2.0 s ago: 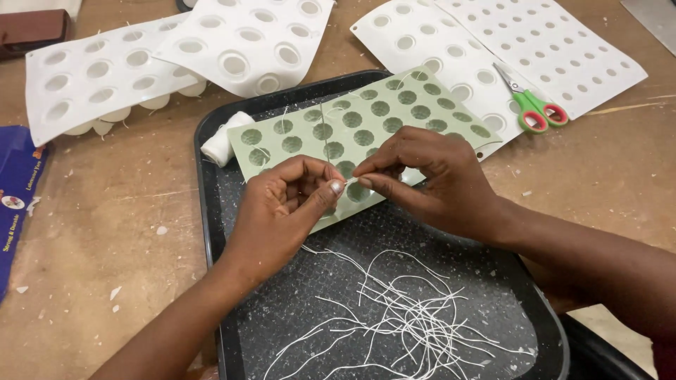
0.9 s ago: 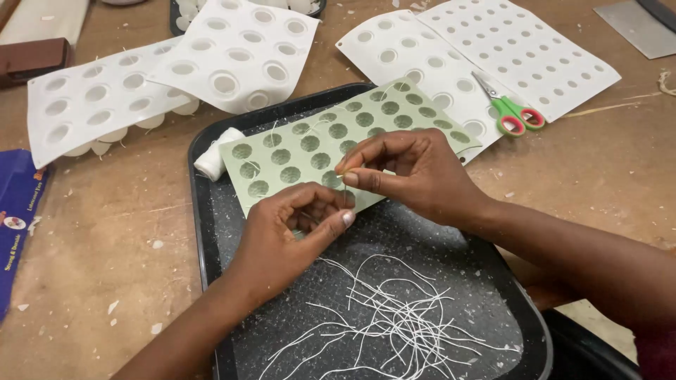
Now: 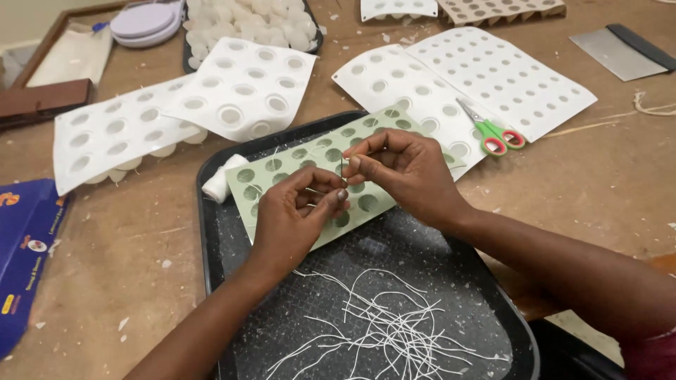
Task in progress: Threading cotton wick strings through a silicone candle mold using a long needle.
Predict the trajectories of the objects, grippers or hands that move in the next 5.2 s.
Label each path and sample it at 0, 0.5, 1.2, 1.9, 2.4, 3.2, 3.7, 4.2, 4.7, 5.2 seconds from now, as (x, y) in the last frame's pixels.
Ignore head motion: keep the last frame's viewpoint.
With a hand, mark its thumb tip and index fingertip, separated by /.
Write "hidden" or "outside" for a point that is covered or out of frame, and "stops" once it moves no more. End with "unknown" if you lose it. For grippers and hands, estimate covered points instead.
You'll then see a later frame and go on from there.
long metal needle: (342, 170) (339, 171) (346, 171) (308, 153) (308, 156) (323, 167) (336, 170) stops
white cotton wick string: (345, 161) (342, 161) (346, 160) (339, 180) (334, 183) (348, 153) (340, 161) stops
left hand: (341, 196)/(343, 188) (340, 196)/(342, 191) (343, 198)/(346, 189) (326, 179)/(324, 173) (320, 175)/(323, 174) (330, 184)/(333, 176) (337, 194)/(342, 182) (336, 192)/(341, 182) (338, 193)/(341, 185) (338, 194)/(340, 189)
right hand: (358, 162)/(351, 157) (353, 164)/(347, 155) (358, 162)/(352, 155) (348, 184)/(346, 175) (345, 185)/(343, 178) (359, 160)/(356, 155) (349, 165)/(349, 161) (349, 162)/(352, 161) (347, 161)/(354, 159) (345, 164)/(347, 161)

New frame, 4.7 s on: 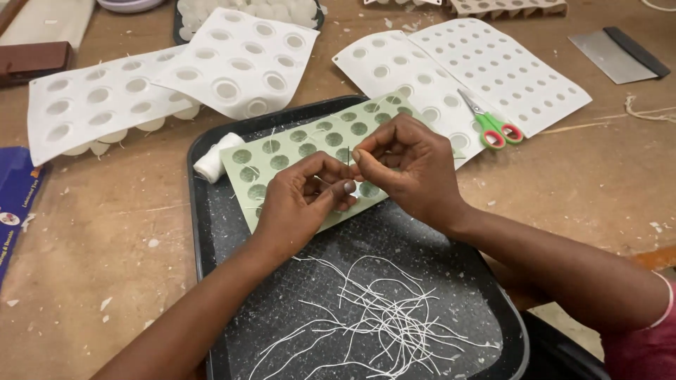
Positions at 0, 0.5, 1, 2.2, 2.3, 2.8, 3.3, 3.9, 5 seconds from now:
long metal needle: (349, 163) (351, 164) (349, 163) (334, 154) (327, 148) (334, 150) (338, 151) hidden (340, 153)
white cotton wick string: (353, 154) (351, 154) (352, 152) (356, 162) (350, 159) (346, 162) (348, 166) (368, 187) (351, 167)
left hand: (348, 186)/(352, 178) (348, 186)/(350, 181) (349, 190)/(353, 180) (343, 178)/(344, 170) (337, 175)/(337, 163) (340, 173)/(340, 159) (341, 174)/(341, 164) (343, 177)/(343, 165) (348, 179)/(352, 160)
right hand: (361, 154)/(368, 152) (359, 156)/(361, 153) (361, 160)/(355, 144) (362, 155)/(352, 151) (362, 157)/(352, 153) (358, 162)/(351, 156) (359, 163)/(349, 154) (358, 175)/(350, 169) (364, 170)/(357, 167)

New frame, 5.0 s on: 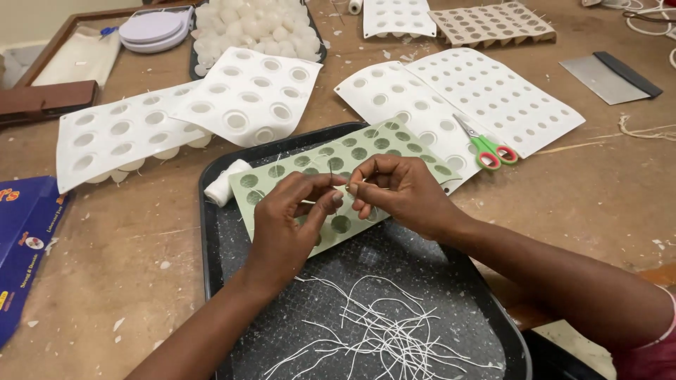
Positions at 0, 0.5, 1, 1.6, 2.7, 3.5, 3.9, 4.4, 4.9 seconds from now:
white cotton wick string: (344, 188) (347, 178) (340, 180) (339, 176) (276, 156) (275, 154) (274, 155) (274, 152) (279, 150)
left hand: (340, 199)/(343, 181) (336, 199)/(344, 186) (337, 200)/(347, 192) (335, 201)/(344, 182) (288, 174)/(294, 165) (287, 180)/(291, 158) (287, 178)/(290, 160) (283, 175)/(286, 160) (283, 176)/(286, 167)
right hand: (356, 191)/(350, 188) (354, 183)/(352, 179) (346, 181)/(346, 175) (344, 182)/(348, 174) (280, 151)/(286, 148) (280, 153)/(284, 147) (279, 152)/(283, 146) (280, 153)/(279, 144) (277, 161)/(276, 147)

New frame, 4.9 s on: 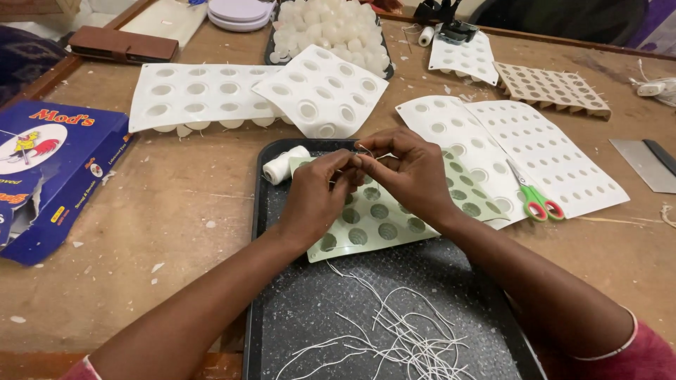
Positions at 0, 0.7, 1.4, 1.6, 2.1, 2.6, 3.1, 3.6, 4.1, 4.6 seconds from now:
long metal needle: hidden (358, 175) (359, 181) (367, 192) (364, 187) (364, 195) (356, 168) (357, 161) (357, 170) (358, 168)
white cotton wick string: (363, 149) (362, 150) (358, 160) (363, 161) (363, 159) (367, 164) (359, 161) (357, 158) (358, 167) (360, 165)
left hand: (357, 174)/(362, 166) (356, 156)/(359, 145) (355, 158)/(351, 156) (354, 159)/(347, 155) (345, 153)/(346, 149) (360, 162)/(358, 156) (351, 152)/(347, 150) (339, 152)/(342, 143) (354, 156)/(348, 156) (351, 156)/(347, 152)
right hand: (360, 158)/(360, 146) (363, 160)/(362, 157) (360, 167)/(359, 162) (359, 169)/(356, 166) (364, 164)/(357, 163) (363, 167)/(357, 167) (358, 180)/(350, 179) (359, 175)/(347, 177) (357, 181)/(348, 183) (359, 179)/(352, 183)

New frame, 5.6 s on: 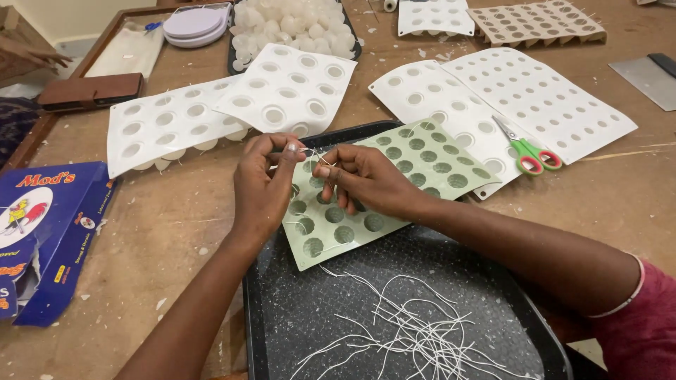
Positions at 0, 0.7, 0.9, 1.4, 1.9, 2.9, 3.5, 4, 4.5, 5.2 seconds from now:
long metal needle: (320, 161) (342, 170) (349, 173) (365, 179) (335, 180) hidden hidden hidden hidden hidden
white cotton wick string: (317, 156) (323, 167) (331, 151) (326, 153) (332, 151) (325, 147) (313, 156) (335, 147) (363, 153) (325, 188)
left hand: (296, 145)/(300, 150) (317, 159)/(319, 155) (312, 156)/(315, 153) (320, 162)/(324, 164) (316, 161)/(320, 160) (299, 148)/(301, 148) (296, 145)/(298, 145) (311, 157)/(314, 155) (326, 174)/(317, 172) (319, 166)/(319, 150)
right hand: (323, 173)/(319, 177) (335, 171)/(330, 178) (349, 144)/(343, 145) (338, 151)/(333, 150) (350, 140)/(344, 137) (357, 144)/(359, 147) (344, 165)/(337, 154) (346, 134)/(338, 131) (361, 125)/(349, 127) (357, 159)/(342, 144)

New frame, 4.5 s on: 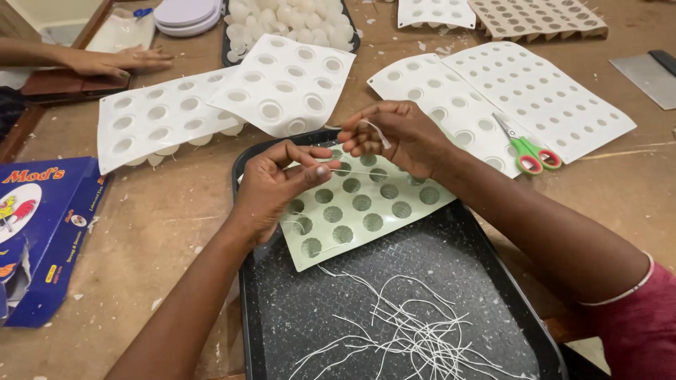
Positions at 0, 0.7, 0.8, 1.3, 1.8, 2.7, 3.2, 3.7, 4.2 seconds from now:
long metal needle: hidden hidden hidden (326, 206) (340, 212) (345, 215) stops
white cotton wick string: (361, 148) (322, 183) (322, 185) (327, 178) (349, 179) (360, 179) (358, 180) (367, 182) (361, 178)
left hand: (323, 170)/(314, 168) (317, 162)/(316, 145) (320, 164)/(319, 143) (330, 174)/(333, 160) (340, 180)/(344, 167) (346, 184)/(347, 177) (350, 187)/(347, 178) (344, 182)/(348, 170) (346, 188)/(349, 177)
right hand: (360, 119)/(347, 121) (355, 154)/(340, 138) (367, 159)/(351, 145) (367, 183)/(354, 180) (372, 184)/(359, 180) (371, 182)/(357, 177) (362, 185)/(355, 183) (365, 180)/(359, 177) (367, 176)/(361, 170)

